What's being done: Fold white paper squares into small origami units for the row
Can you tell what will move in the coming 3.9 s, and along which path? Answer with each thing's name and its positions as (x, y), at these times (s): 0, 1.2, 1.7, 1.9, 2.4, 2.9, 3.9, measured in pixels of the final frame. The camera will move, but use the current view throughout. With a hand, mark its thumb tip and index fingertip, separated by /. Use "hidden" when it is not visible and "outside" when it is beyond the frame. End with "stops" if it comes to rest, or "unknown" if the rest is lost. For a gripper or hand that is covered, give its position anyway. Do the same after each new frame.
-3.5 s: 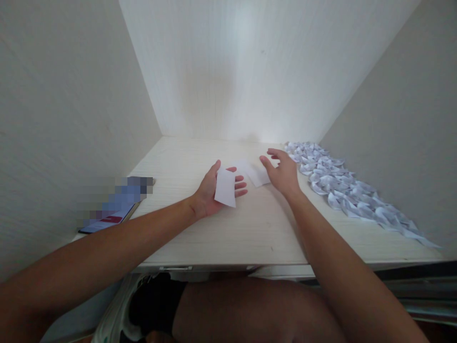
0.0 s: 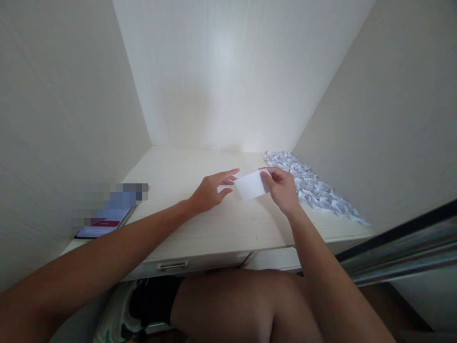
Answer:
white paper square (origami piece): (251, 185) (255, 184) (252, 193) (252, 197) (254, 197) (252, 199) (252, 202)
left hand: (234, 190)/(239, 171) (246, 200)/(244, 194) (249, 196)/(246, 181) (251, 198)/(248, 187) (252, 199)/(250, 189) (251, 197)/(249, 189) (251, 196)/(246, 191)
right hand: (260, 172)/(258, 173) (258, 195)/(259, 196) (257, 193)/(258, 202) (257, 194)/(258, 202) (259, 193)/(258, 200) (259, 192)/(259, 199) (259, 195)/(261, 193)

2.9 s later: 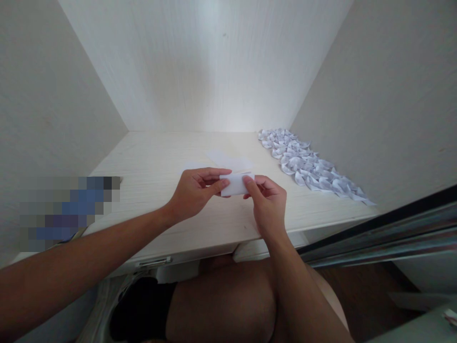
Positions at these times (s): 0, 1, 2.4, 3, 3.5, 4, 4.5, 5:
white paper square (origami piece): (236, 184) (237, 188) (236, 183) (233, 187) (233, 201) (231, 201) stops
left hand: (233, 182)/(233, 173) (233, 182)/(230, 175) (230, 179)/(227, 172) (232, 178)/(228, 174) (235, 184)/(233, 183) (233, 184)/(229, 187) stops
right hand: (244, 176)/(245, 183) (244, 180)/(247, 176) (241, 181)/(243, 185) (235, 185)/(238, 191) (237, 184)/(238, 190) (231, 185)/(231, 189) (235, 186)/(236, 188) (234, 184)/(232, 186)

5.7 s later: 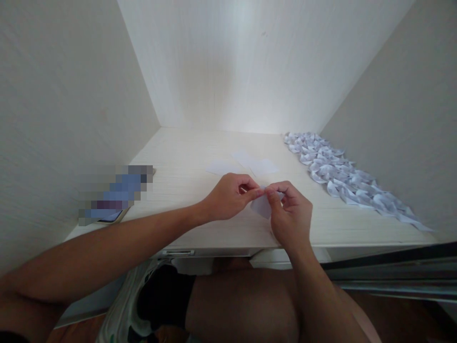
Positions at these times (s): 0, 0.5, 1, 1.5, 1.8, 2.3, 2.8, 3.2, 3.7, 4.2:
white paper square (origami piece): (261, 204) (293, 188) (271, 209) (276, 209) (276, 206) (277, 190) (277, 186) (275, 186) stops
left hand: (268, 193)/(260, 196) (261, 198)/(258, 202) (260, 201)/(275, 200) (266, 211)/(273, 209) (266, 208)/(270, 208) (262, 196)/(270, 192) (267, 194)/(264, 194) (266, 191)/(263, 186) (268, 189)/(267, 182) (268, 187)/(266, 179)
right hand: (268, 186)/(266, 193) (305, 175)/(307, 182) (274, 187)/(275, 190) (273, 189)/(271, 192) (280, 187)/(275, 187) (279, 202)/(279, 195) (275, 195)/(276, 197) (276, 190)/(276, 198) (272, 191)/(274, 196) (278, 187)/(286, 188)

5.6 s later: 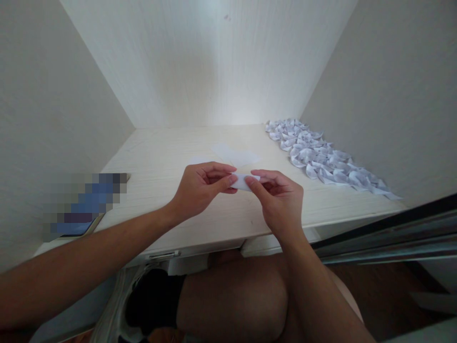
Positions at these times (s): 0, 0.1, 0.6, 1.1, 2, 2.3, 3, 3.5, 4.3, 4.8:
left hand: (242, 178)/(237, 173) (242, 178)/(237, 173) (241, 177)/(238, 172) (242, 180)/(240, 180) (240, 185)/(231, 187) (239, 185)/(230, 187) (240, 182)/(233, 185) (244, 187)/(231, 190) (248, 190)/(236, 195) (249, 191)/(233, 198)
right hand: (246, 178)/(250, 173) (245, 178)/(249, 173) (245, 177)/(250, 173) (242, 181)/(243, 184) (243, 179)/(242, 185) (243, 179)/(241, 185) (238, 182)/(236, 188) (238, 180)/(238, 186) (240, 178)/(238, 184) (242, 175)/(240, 181)

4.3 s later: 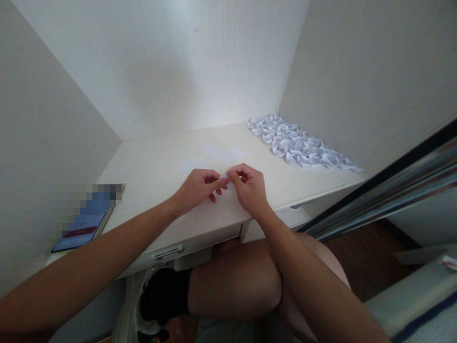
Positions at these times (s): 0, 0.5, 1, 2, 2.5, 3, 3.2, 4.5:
left hand: (235, 180)/(226, 187) (236, 181)/(224, 190) (240, 187)/(225, 195) (224, 175)/(212, 195) (219, 172)/(209, 191) (226, 173)/(219, 182) (227, 173)/(225, 168) (229, 175)/(223, 178)

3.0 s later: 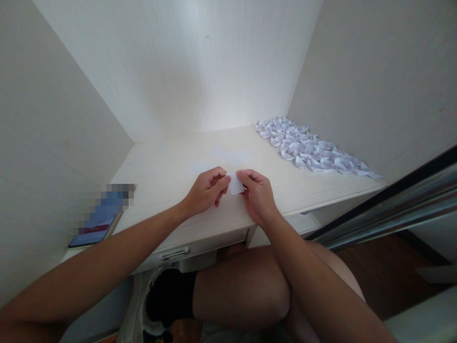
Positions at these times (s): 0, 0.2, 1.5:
left hand: (234, 176)/(227, 185) (235, 176)/(233, 171) (237, 179)/(230, 181)

